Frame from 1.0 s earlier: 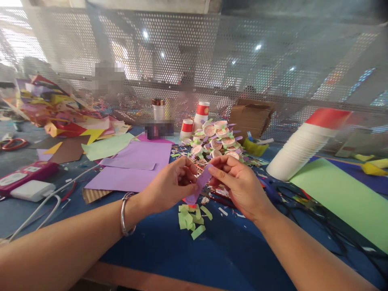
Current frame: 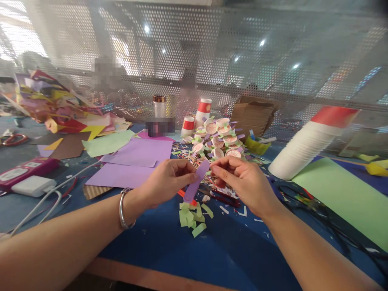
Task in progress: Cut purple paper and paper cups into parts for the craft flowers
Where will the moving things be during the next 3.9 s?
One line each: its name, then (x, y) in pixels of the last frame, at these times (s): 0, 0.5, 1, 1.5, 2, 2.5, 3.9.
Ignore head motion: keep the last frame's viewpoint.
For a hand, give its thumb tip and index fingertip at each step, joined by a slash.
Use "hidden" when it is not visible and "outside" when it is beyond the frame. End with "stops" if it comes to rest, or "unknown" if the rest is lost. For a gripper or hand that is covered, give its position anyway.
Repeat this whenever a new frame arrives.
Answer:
purple paper strip: (196, 181) (188, 163) (191, 165) (197, 169) (197, 170) (201, 178) (197, 178)
dark red thread snips: (225, 198) (218, 195) (215, 188) (209, 190) (211, 187) (211, 182) hidden
left hand: (201, 176)/(197, 182) (191, 159)/(184, 163) (192, 160)/(188, 165) (197, 164)/(194, 169) (197, 163)/(194, 169) (201, 170)/(196, 177) (201, 170)/(195, 176)
right hand: (211, 169)/(209, 171) (219, 197)/(221, 200) (211, 180)/(213, 183) (205, 174)/(205, 178) (205, 164)/(206, 183) (206, 165)/(209, 181) (212, 161)/(216, 178)

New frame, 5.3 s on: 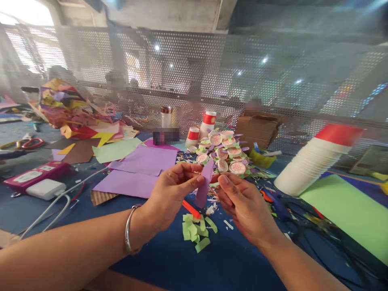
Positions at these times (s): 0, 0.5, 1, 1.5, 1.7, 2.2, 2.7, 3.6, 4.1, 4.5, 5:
purple paper strip: (204, 184) (211, 197) (215, 203) (215, 204) (214, 202) (212, 199) (214, 202) (212, 201) (211, 201) (209, 200) (212, 205)
left hand: (207, 176)/(202, 171) (215, 188)/(208, 184) (219, 193)/(209, 193) (218, 193)/(208, 193) (214, 190)/(208, 192) (214, 187)/(206, 189) (216, 191)/(206, 192) (214, 190)/(206, 191) (213, 190)/(206, 192) (211, 190)/(205, 190) (217, 194)/(214, 186)
right hand: (220, 175)/(216, 187) (217, 177)/(220, 198) (218, 179)/(221, 199) (221, 178)/(225, 200) (221, 178)/(229, 202) (220, 178)/(223, 199) (217, 180)/(224, 200) (219, 180)/(226, 203) (217, 181)/(225, 203) (220, 176)/(226, 199) (220, 184)/(220, 194)

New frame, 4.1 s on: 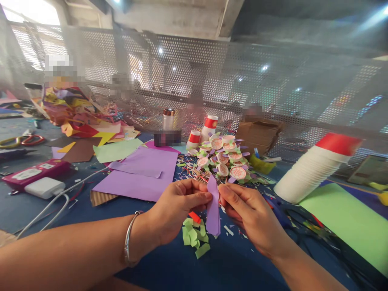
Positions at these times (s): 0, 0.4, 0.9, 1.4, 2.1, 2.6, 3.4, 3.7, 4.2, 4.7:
purple paper strip: (213, 206) (211, 205) (214, 210) (216, 212) (213, 200) (210, 202) (202, 181) (200, 179) (205, 189) (205, 192)
dark red thread snips: hidden hidden (227, 182) (238, 183) (236, 181) (233, 183) (217, 191) (217, 193) (211, 199) (213, 199)
left hand: (216, 195)/(208, 196) (213, 194)/(207, 195) (220, 199)/(216, 190) (223, 202)/(225, 191) (215, 193)/(215, 198) (216, 206)/(220, 195) (208, 186)/(209, 170) (205, 185)/(208, 166) (209, 197)/(217, 178) (208, 200)/(218, 180)
right hand: (220, 186)/(227, 208) (223, 181)/(227, 204) (223, 189)/(222, 199) (227, 193)/(221, 191) (221, 190)/(223, 193) (220, 190)/(222, 190) (217, 187)/(214, 196) (218, 186)/(215, 201) (212, 196)/(212, 214) (210, 199)/(216, 217)

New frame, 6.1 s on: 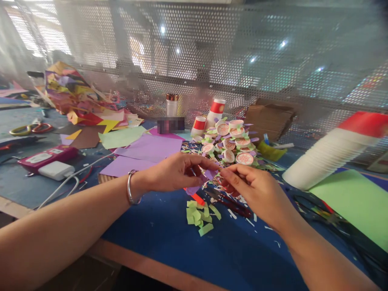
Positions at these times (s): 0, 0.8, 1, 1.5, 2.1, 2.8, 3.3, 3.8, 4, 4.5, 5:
purple paper strip: (202, 179) (209, 182) (207, 184) (208, 187) (209, 183) (200, 175) (206, 177) stops
left hand: (206, 183)/(220, 171) (207, 185)/(207, 164) (210, 181)/(207, 166) (213, 182)/(207, 167) (214, 183)/(208, 167) (196, 178)/(200, 171) (205, 180)/(208, 175) (208, 177)/(210, 173) (211, 179)/(211, 178) (211, 180)/(211, 181) (215, 179)/(210, 179)
right hand: (221, 172)/(221, 181) (217, 173)/(219, 183) (215, 174)/(216, 182) (215, 174)/(217, 182) (212, 175)/(215, 182) (218, 173)/(219, 179) (214, 173)/(214, 180) (211, 174)/(213, 180) (212, 173)/(214, 180) (213, 173)/(215, 181) (215, 172)/(213, 173)

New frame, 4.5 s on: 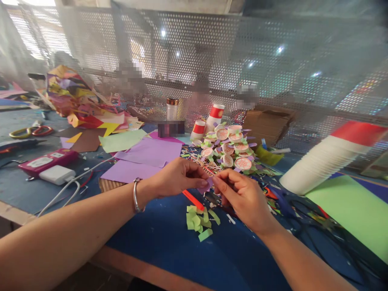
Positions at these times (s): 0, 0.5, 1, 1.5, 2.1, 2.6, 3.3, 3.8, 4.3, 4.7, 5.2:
purple paper strip: (207, 185) (209, 185) (210, 188) (211, 188) (211, 184) (204, 169) (205, 172) (207, 169) (213, 178) (215, 178) (206, 168)
dark red thread snips: (227, 208) (227, 208) (227, 208) (227, 208) (227, 208) (228, 205) (225, 198) (225, 189) (230, 180) (230, 180) (224, 179)
left hand: (211, 186)/(211, 187) (215, 185)/(210, 186) (217, 185)/(213, 186) (218, 184)/(215, 189) (215, 181)/(211, 181) (207, 166)/(201, 169) (208, 166)/(204, 172) (210, 163)/(206, 171) (219, 174)/(211, 179) (219, 180)/(213, 183) (208, 170)/(204, 170)
right hand: (213, 179)/(215, 187) (215, 178)/(213, 179) (218, 178)/(216, 180) (219, 178)/(218, 184) (217, 179)/(218, 187) (224, 207)/(228, 211) (222, 189)/(227, 195) (217, 178)/(218, 186) (217, 177)/(221, 183) (217, 179)/(221, 186) (225, 174)/(222, 178)

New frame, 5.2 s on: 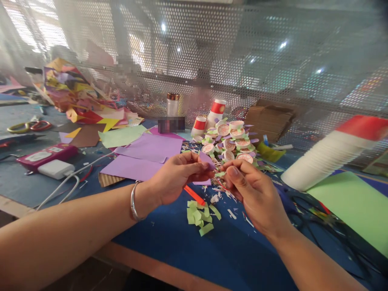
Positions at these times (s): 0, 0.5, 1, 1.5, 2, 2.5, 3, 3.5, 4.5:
purple paper strip: (207, 162) (210, 163) (211, 165) (211, 166) (211, 169) (211, 169) (211, 171) (213, 173) (215, 175)
dark red thread snips: (226, 172) (223, 173) (224, 176) (224, 179) (223, 180) (223, 181) (224, 183) stops
left hand: (209, 165)/(205, 165) (215, 167)/(210, 168) (215, 168)/(212, 169) (217, 169)/(212, 171) (219, 167)/(213, 172) (219, 168)/(212, 172) (220, 171)/(212, 173) (221, 173)/(214, 175) (221, 176)/(214, 179)
right hand: (227, 167)/(223, 172) (220, 172)/(217, 179) (222, 172)/(221, 186) (221, 172)/(223, 189) (221, 173)/(224, 191) (220, 172)/(223, 191) (220, 173)/(225, 192) (220, 174)/(226, 193) (220, 173)/(220, 189)

